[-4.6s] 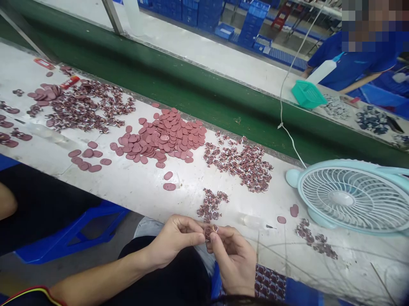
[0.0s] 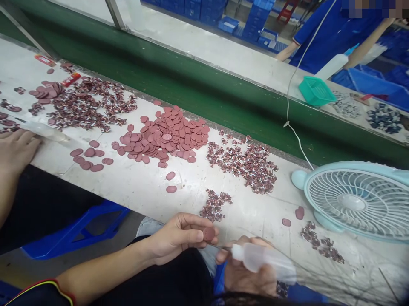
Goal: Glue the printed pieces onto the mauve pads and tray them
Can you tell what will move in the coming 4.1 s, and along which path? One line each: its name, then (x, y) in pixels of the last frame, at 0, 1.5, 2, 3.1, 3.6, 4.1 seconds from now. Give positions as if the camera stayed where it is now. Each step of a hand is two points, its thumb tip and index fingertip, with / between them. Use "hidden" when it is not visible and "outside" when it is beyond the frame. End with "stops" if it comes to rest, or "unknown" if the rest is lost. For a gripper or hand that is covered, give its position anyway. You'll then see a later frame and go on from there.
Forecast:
clear glue bottle: (263, 260) (259, 225) stops
mauve oval pad: (208, 233) (205, 231) (208, 238) outside outside hidden
small printed piece: hidden (213, 246) (210, 237) outside outside hidden
mauve oval pad: (171, 189) (171, 189) (171, 189) (180, 190) (168, 199) (172, 207)
left hand: (205, 237)/(210, 226) (201, 239)/(205, 226) (205, 245)/(202, 242) (173, 195)/(174, 190) (168, 191)/(165, 189) (172, 199)/(171, 193)
right hand: (258, 259)/(244, 242) (212, 251)/(215, 240) (208, 246)/(208, 237) outside outside outside

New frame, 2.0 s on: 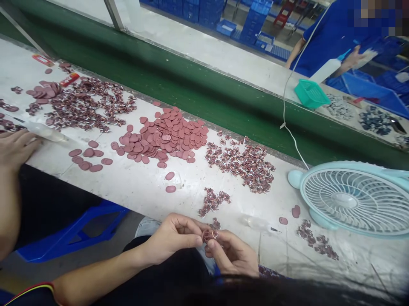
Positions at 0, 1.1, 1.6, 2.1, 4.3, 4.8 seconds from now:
clear glue bottle: (257, 224) (257, 224) (257, 224) (257, 224) (247, 256) (253, 261)
mauve oval pad: (207, 235) outside outside hidden hidden hidden
small printed piece: (209, 235) outside outside hidden hidden hidden
mauve oval pad: (171, 189) (179, 190) (167, 198) (172, 206) (207, 235) (206, 238)
left hand: (204, 242)/(201, 240) (172, 194)/(173, 190) (167, 191)/(164, 189) (171, 198)/(170, 193) (205, 243)/(214, 229) (204, 246)/(213, 232)
right hand: (207, 243)/(207, 235) outside outside outside (235, 251)/(234, 234) (245, 253)/(240, 238)

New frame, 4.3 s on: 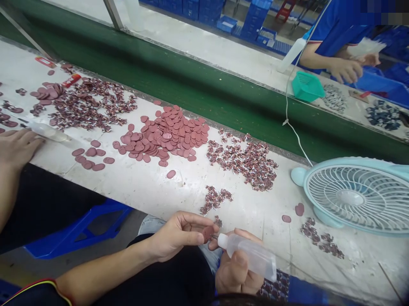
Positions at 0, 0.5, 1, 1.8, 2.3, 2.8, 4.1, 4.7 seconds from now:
clear glue bottle: (249, 254) (255, 259) (261, 251) (259, 223) stops
mauve oval pad: (208, 232) (207, 235) (206, 234) (195, 220) (189, 212) (199, 227) (219, 233) (236, 242)
small printed piece: hidden hidden hidden (226, 195) (227, 210) (215, 231) (217, 223) (260, 248)
left hand: (206, 240)/(215, 227) (205, 243)/(215, 230) (205, 242)/(212, 229) (194, 220)/(197, 214) (187, 211)/(190, 206) (196, 232)/(201, 221) (195, 218)/(196, 211) (169, 174)/(172, 170)
right hand: (237, 248)/(236, 232) (247, 251)/(242, 236) (262, 249)/(246, 233) (230, 195)/(227, 193) (228, 210)/(224, 208) (214, 238)/(216, 229) (227, 242)/(231, 236) (255, 250)/(255, 247)

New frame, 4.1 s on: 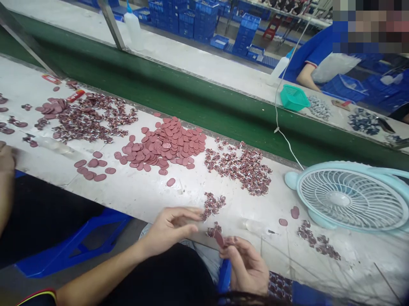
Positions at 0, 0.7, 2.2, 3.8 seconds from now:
mauve oval pad: (219, 239) (236, 249) (201, 262) (209, 244)
mauve oval pad: (171, 182) (173, 180) (172, 192) (172, 192)
small printed piece: (217, 229) (257, 252) (252, 241) (252, 241)
left hand: (195, 224)/(196, 218) (169, 182)/(172, 178) (201, 258)/(208, 257) (207, 248)/(202, 254)
right hand: (227, 247)/(231, 241) (255, 255)/(255, 252) (203, 267)/(201, 242) (209, 252)/(210, 244)

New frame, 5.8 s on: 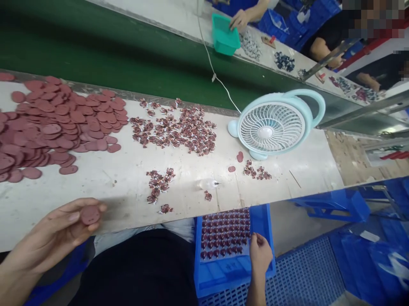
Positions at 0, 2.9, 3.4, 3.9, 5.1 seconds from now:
clear glue bottle: (206, 184) hidden hidden (203, 190) (198, 174)
mauve oval pad: (90, 214) (128, 235) (132, 232) (130, 233) (139, 230)
small printed piece: (208, 196) (208, 196) hidden hidden (187, 223)
left hand: (85, 208)/(96, 203) (139, 235)/(153, 218) (139, 237)/(152, 216) (141, 235)/(151, 216) (148, 237)/(158, 217)

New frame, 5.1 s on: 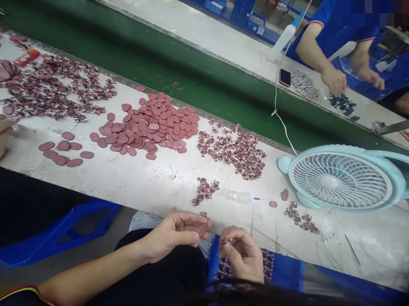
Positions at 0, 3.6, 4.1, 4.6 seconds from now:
mauve oval pad: (203, 229) outside (273, 304) hidden
small printed piece: (229, 241) outside (275, 303) hidden
right hand: (224, 239)/(224, 240) (287, 305)/outside (285, 294)/(281, 298) (268, 274)/(264, 271)

